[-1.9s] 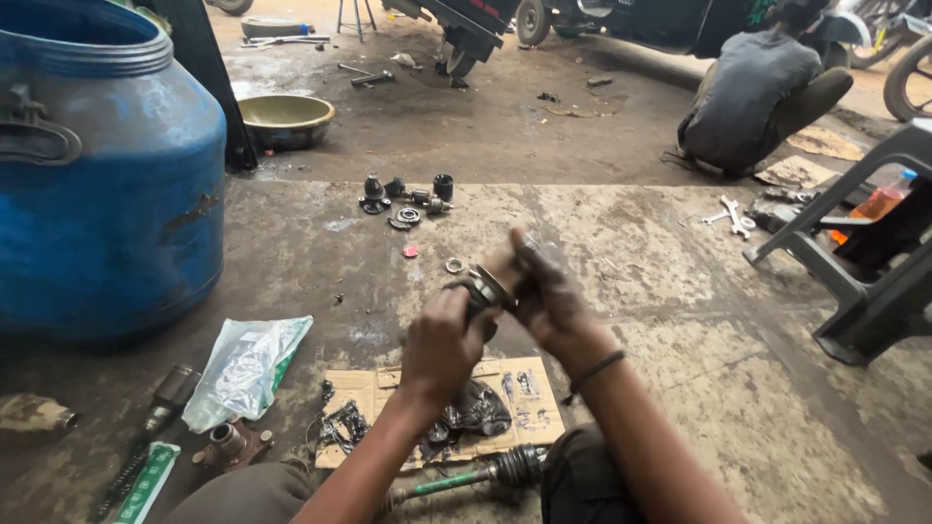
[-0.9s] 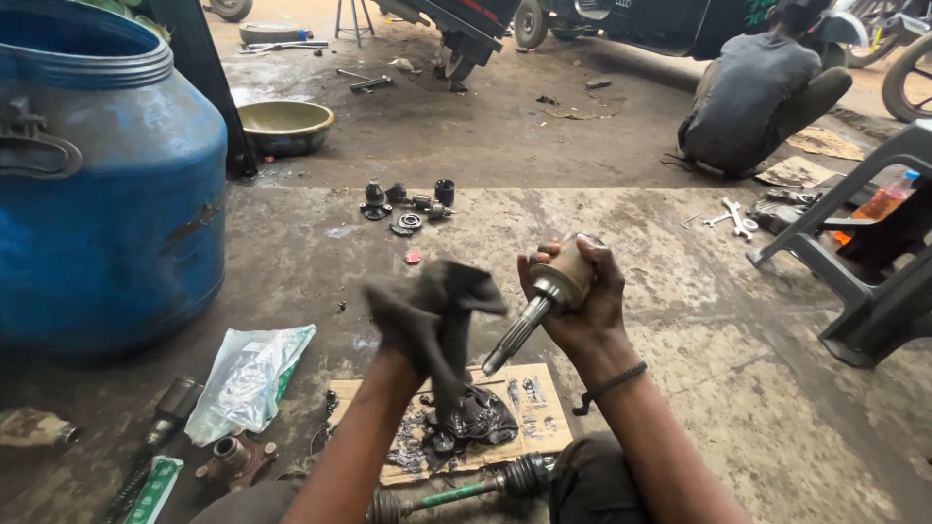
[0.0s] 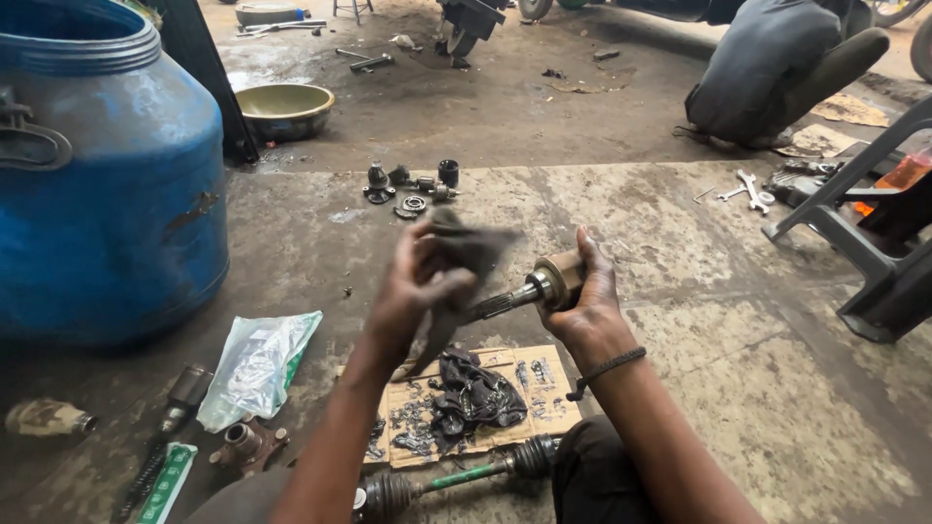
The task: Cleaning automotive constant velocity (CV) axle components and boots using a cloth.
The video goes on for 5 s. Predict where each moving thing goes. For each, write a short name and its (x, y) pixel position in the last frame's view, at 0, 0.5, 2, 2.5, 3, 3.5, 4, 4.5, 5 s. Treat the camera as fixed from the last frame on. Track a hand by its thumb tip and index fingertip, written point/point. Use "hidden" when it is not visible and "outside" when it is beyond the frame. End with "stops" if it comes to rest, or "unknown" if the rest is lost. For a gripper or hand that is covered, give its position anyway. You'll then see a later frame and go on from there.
metal CV joint housing with splined shaft: (559, 278) (531, 288) (552, 269) (514, 288) (512, 299) (486, 295) (543, 289) (495, 304) (494, 318)
dark olive cleaning cloth: (459, 269) (503, 352) (443, 323) (405, 255) (414, 308) (459, 366) (409, 291) (418, 304) (474, 332)
left hand: (468, 278)/(448, 222) (538, 337)/(504, 306) (443, 298)/(443, 284) (355, 247)/(370, 189) (393, 257)/(407, 247) (427, 250)/(450, 295) (352, 248)/(392, 242) (399, 260)/(409, 259) (456, 376)/(488, 344)
right hand: (585, 229)/(568, 252) (530, 251)/(536, 266) (544, 246)/(534, 249) (491, 322)/(492, 274) (495, 332)/(493, 286) (456, 336)/(453, 268) (511, 271)/(533, 259) (482, 342)/(486, 306) (488, 359)/(479, 304)

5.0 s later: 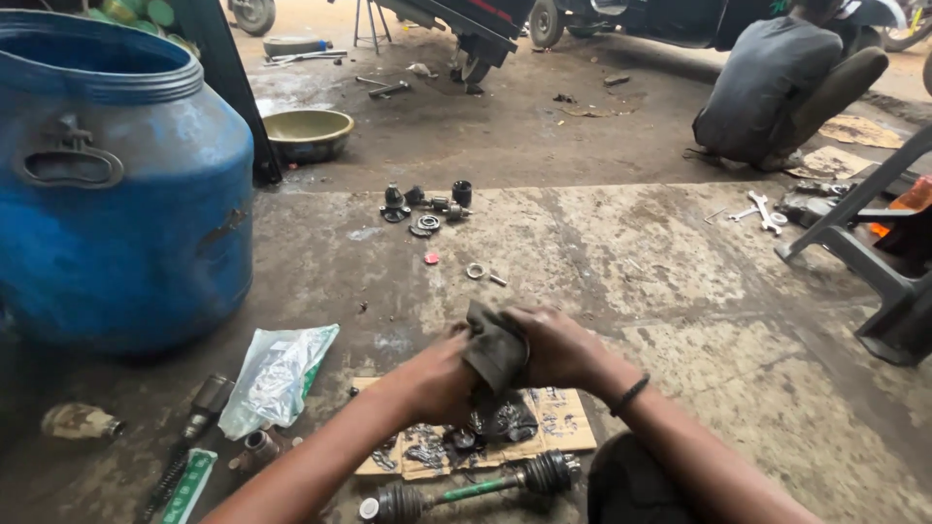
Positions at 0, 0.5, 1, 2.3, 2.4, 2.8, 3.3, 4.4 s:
metal CV joint housing with splined shaft: (514, 341) (515, 310) (517, 274) (547, 307) (544, 305) (549, 301) (597, 294) (561, 296)
dark olive cleaning cloth: (494, 354) (514, 352) (473, 313) (529, 341) (527, 338) (510, 343) (425, 303) (410, 387)
left hand: (476, 397)/(508, 366) (498, 382)/(508, 375) (499, 320)/(495, 337) (526, 358)/(525, 353) (514, 354)/(517, 351) (500, 361)/(521, 341) (438, 327)/(447, 297) (422, 329)/(404, 319)
right hand: (508, 381)/(499, 327) (525, 401)/(495, 298) (596, 280)/(600, 236) (555, 270)/(538, 285) (549, 267)/(533, 284) (549, 269)/(537, 278) (622, 271)/(596, 260) (574, 269)/(557, 273)

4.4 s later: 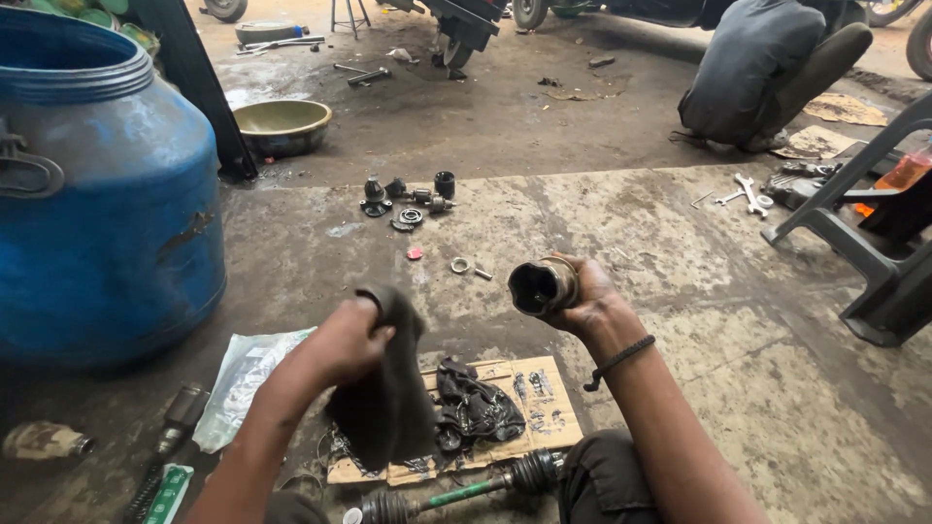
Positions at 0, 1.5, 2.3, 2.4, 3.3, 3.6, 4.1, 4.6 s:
metal CV joint housing with splined shaft: (542, 287) (527, 294) (516, 305) (516, 304) (546, 291) (544, 291) (536, 305) (544, 293)
dark olive cleaning cloth: (386, 386) (504, 316) (506, 338) (507, 336) (404, 319) (448, 341) (534, 355) (519, 319)
left hand: (397, 325)/(378, 315) (499, 363)/(503, 329) (501, 367)/(498, 355) (505, 371)/(501, 357) (406, 310)/(386, 301) (421, 298)/(426, 287) (525, 371)/(526, 353) (521, 348)/(528, 318)
right hand: (554, 258)/(537, 262) (526, 262)/(519, 270) (520, 279)/(509, 281) (522, 276)/(508, 279) (562, 261)/(546, 268) (568, 263)/(548, 265) (551, 273)/(533, 279) (552, 268)/(537, 273)

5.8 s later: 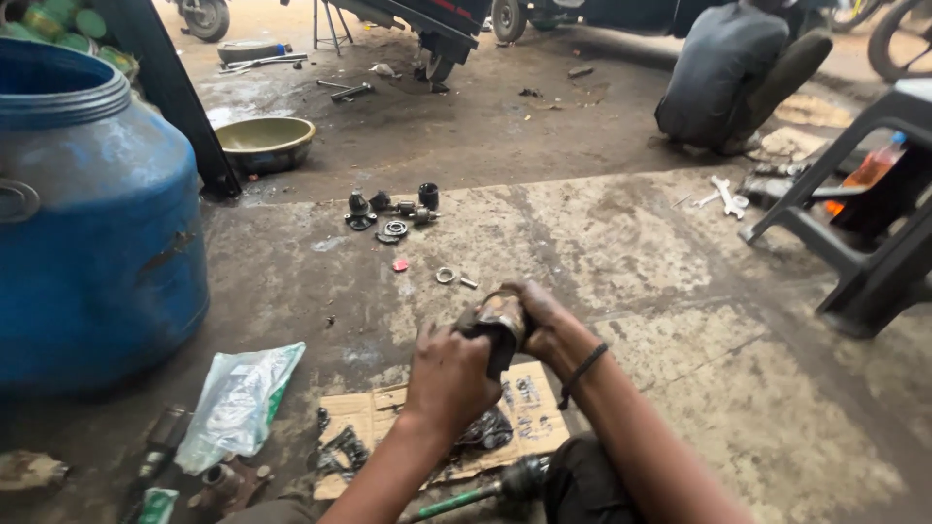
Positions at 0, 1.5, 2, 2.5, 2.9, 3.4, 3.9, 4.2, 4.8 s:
metal CV joint housing with splined shaft: (499, 314) (511, 309) (526, 307) (527, 295) (525, 300) (525, 303) (512, 307) (517, 300) (521, 317)
dark olive cleaning cloth: (495, 344) (510, 375) (475, 399) (401, 330) (401, 357) (419, 344) (495, 342) (494, 334) (502, 356)
left hand: (481, 365)/(481, 368) (524, 386)/(516, 347) (475, 379)/(490, 343) (323, 263)/(418, 265) (365, 290)/(409, 283) (397, 319)/(417, 319) (541, 365)/(496, 341) (527, 378)/(504, 346) (512, 361)/(516, 356)
right hand: (502, 286)/(492, 296) (521, 280)/(509, 286) (538, 278)/(522, 281) (547, 272)/(527, 272) (540, 277)/(528, 272) (545, 278)/(528, 278) (528, 279)/(520, 282) (538, 272)/(528, 276) (534, 289)/(523, 290)

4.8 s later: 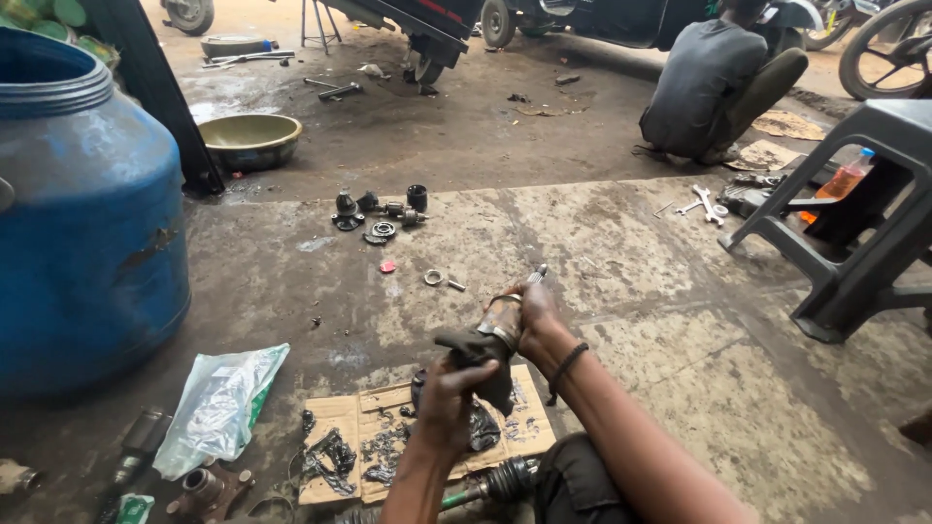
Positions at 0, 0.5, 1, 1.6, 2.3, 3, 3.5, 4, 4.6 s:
metal CV joint housing with splined shaft: (501, 320) (529, 298) (528, 292) (516, 283) (500, 297) (500, 310) (528, 299) (518, 300) (512, 298)
dark olive cleaning cloth: (482, 361) (439, 372) (402, 339) (517, 323) (471, 334) (456, 327) (418, 344) (386, 389) (406, 354)
left hand: (491, 365)/(496, 361) (451, 371)/(441, 340) (387, 349)/(370, 330) (538, 384)/(503, 302) (523, 372)/(509, 334) (514, 341)/(507, 338) (443, 348)/(433, 338) (376, 334)/(390, 330) (384, 304)/(389, 302)
right hand: (514, 292)/(503, 293) (547, 277)/(517, 275) (543, 248)/(512, 260) (530, 254)/(495, 270) (513, 268)/(496, 274) (515, 285)/(494, 291) (543, 272)/(517, 275) (519, 265)/(504, 271) (521, 269)/(501, 271)

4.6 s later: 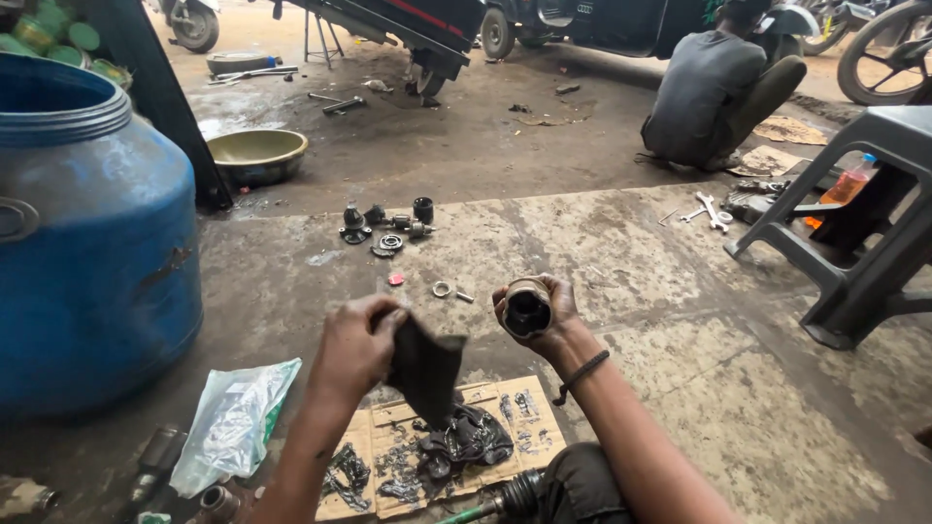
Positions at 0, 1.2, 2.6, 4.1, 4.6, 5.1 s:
metal CV joint housing with splined shaft: (526, 309) (501, 320) (504, 318) (511, 323) (531, 299) (501, 298)
dark olive cleaning cloth: (424, 367) (482, 371) (506, 384) (409, 340) (371, 412) (504, 351)
left hand: (401, 318)/(406, 315) (469, 356)/(491, 344) (513, 378)/(512, 338) (364, 293)/(370, 304) (344, 293)/(340, 306) (481, 363)/(499, 325)
right hand: (533, 280)/(514, 282) (513, 290)/(487, 299) (518, 287)/(493, 297) (535, 293)/(518, 304) (547, 297)/(525, 290) (527, 275)/(495, 278)

